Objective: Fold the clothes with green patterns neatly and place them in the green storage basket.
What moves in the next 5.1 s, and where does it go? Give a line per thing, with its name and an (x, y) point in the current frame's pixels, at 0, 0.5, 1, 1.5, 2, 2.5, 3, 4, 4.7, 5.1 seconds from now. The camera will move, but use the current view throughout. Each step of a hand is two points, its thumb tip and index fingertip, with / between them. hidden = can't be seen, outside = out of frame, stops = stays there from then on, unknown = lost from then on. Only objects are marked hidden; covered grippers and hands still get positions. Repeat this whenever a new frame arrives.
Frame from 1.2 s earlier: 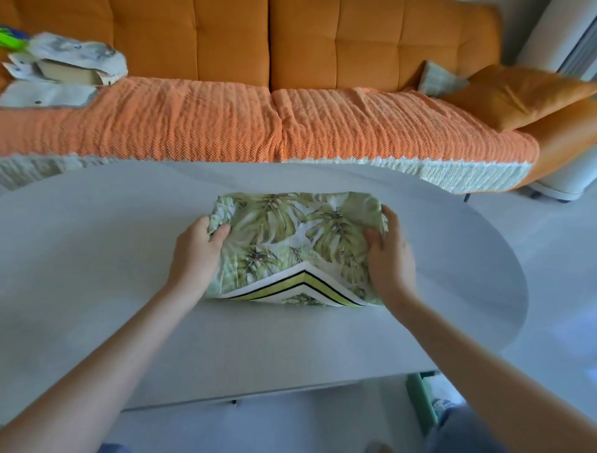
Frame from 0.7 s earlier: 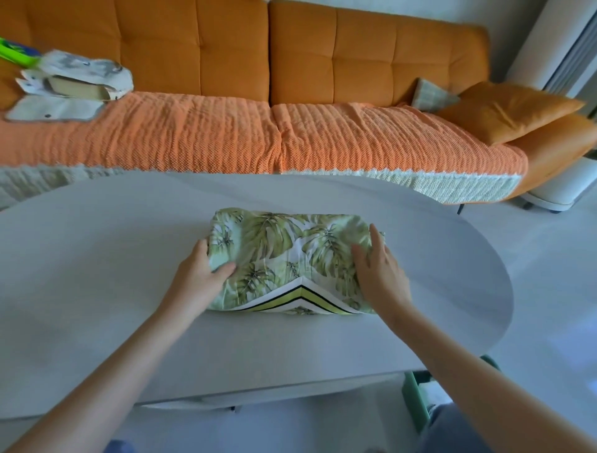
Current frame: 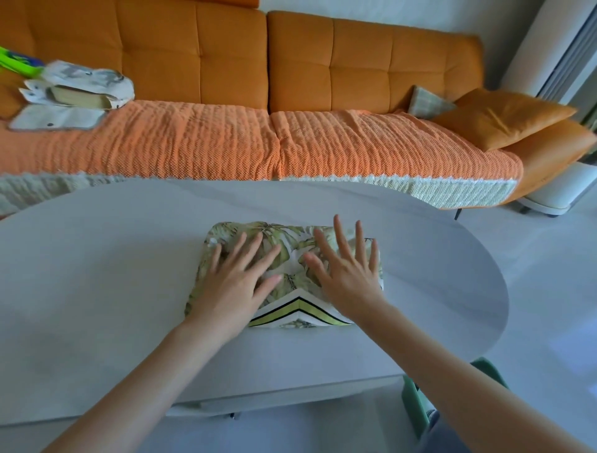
green leaf-patterned garment: (291, 276) (289, 279) (288, 277) (310, 303) (491, 359) (559, 447) outside (477, 452) (474, 449) outside
green plastic storage basket: (438, 402) (438, 402) (438, 402) (438, 402) (438, 402) (438, 402) (438, 402) (438, 402) (529, 423) (591, 434)
left hand: (279, 273)/(278, 236) (271, 279)/(262, 253) (233, 256)/(193, 249) (245, 277)/(257, 248) (426, 296)/(441, 278) (505, 352)/(552, 347) (487, 406)/(489, 381) (486, 445)/(478, 424) (434, 373)/(428, 355) (449, 374)/(448, 361)
right hand: (308, 254)/(316, 223) (314, 275)/(322, 249) (341, 266)/(371, 238) (367, 305)/(361, 268) (584, 409)/(582, 359) outside outside outside outside outside

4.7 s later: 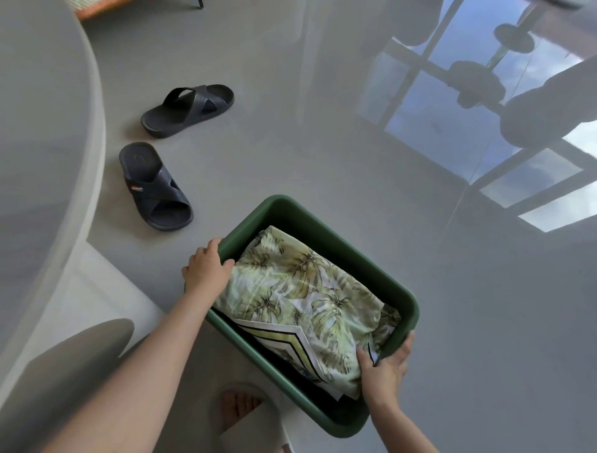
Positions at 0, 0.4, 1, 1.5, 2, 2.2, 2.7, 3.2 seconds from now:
green leaf-patterned garment: (300, 306) (335, 309) outside hidden hidden hidden hidden hidden
green plastic storage basket: (303, 314) (338, 319) outside hidden hidden hidden hidden hidden
left hand: (231, 259)/(218, 239) (234, 261)/(230, 241) unknown
right hand: (361, 347)/(410, 327) (428, 360)/(463, 323) outside unknown

